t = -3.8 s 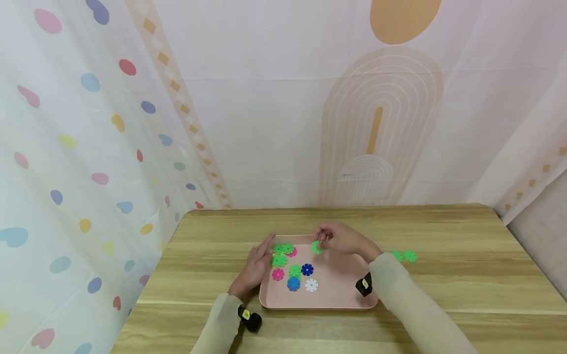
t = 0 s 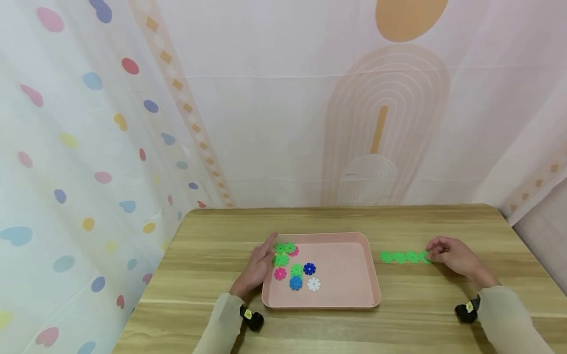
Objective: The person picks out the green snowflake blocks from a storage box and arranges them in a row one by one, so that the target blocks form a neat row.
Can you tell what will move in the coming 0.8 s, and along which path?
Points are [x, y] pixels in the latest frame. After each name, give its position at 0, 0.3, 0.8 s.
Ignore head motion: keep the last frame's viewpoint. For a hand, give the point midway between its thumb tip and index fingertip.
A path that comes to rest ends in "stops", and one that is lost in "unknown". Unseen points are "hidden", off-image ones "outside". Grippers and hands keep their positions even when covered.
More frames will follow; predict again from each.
right hand: [410, 253] [402, 243] [358, 230]

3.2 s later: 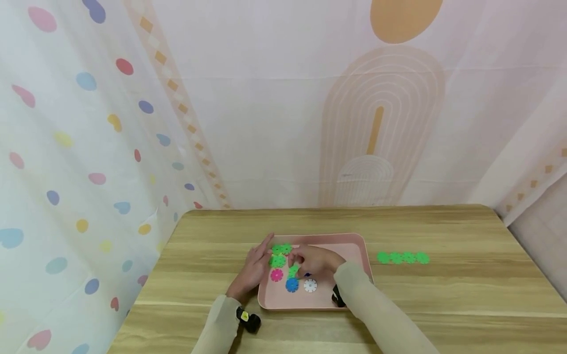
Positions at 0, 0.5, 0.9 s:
right hand: [280, 271] [283, 266] [283, 259]

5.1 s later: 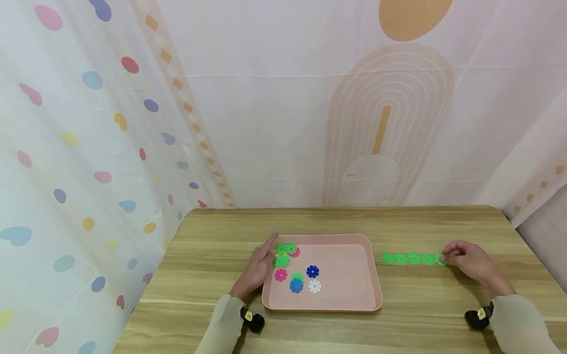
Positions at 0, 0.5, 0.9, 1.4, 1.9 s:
right hand: [426, 254] [426, 254] [427, 253] [412, 245] [366, 239]

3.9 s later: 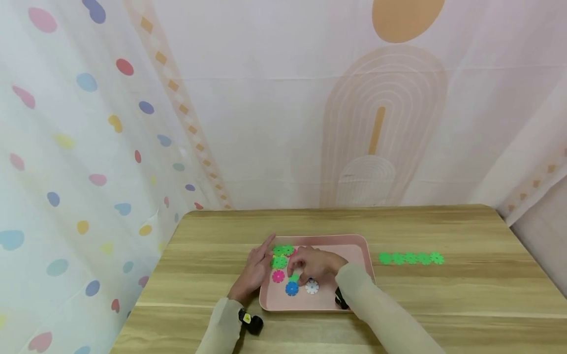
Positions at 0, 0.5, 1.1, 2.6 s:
green snowflake block: [294, 278] [296, 277] [297, 274] [348, 244]
right hand: [282, 279] [284, 276] [284, 270] [336, 240]

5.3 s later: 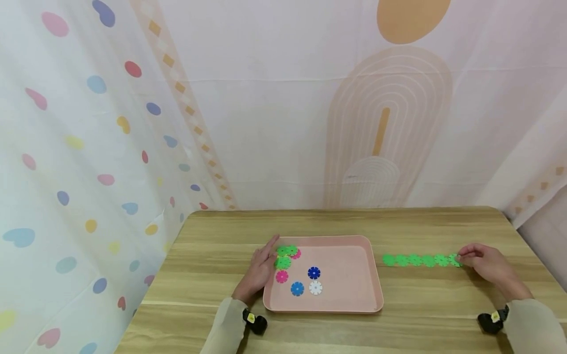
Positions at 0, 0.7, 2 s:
right hand: [443, 255] [443, 256] [379, 231]

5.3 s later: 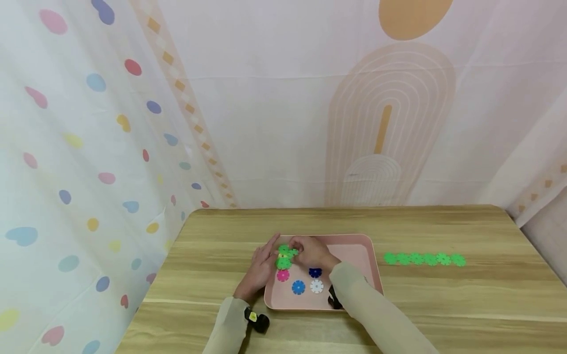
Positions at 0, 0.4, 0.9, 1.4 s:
green snowflake block: [292, 253] [296, 257] [303, 260] [316, 258]
right hand: [277, 255] [280, 259] [287, 260] [303, 253]

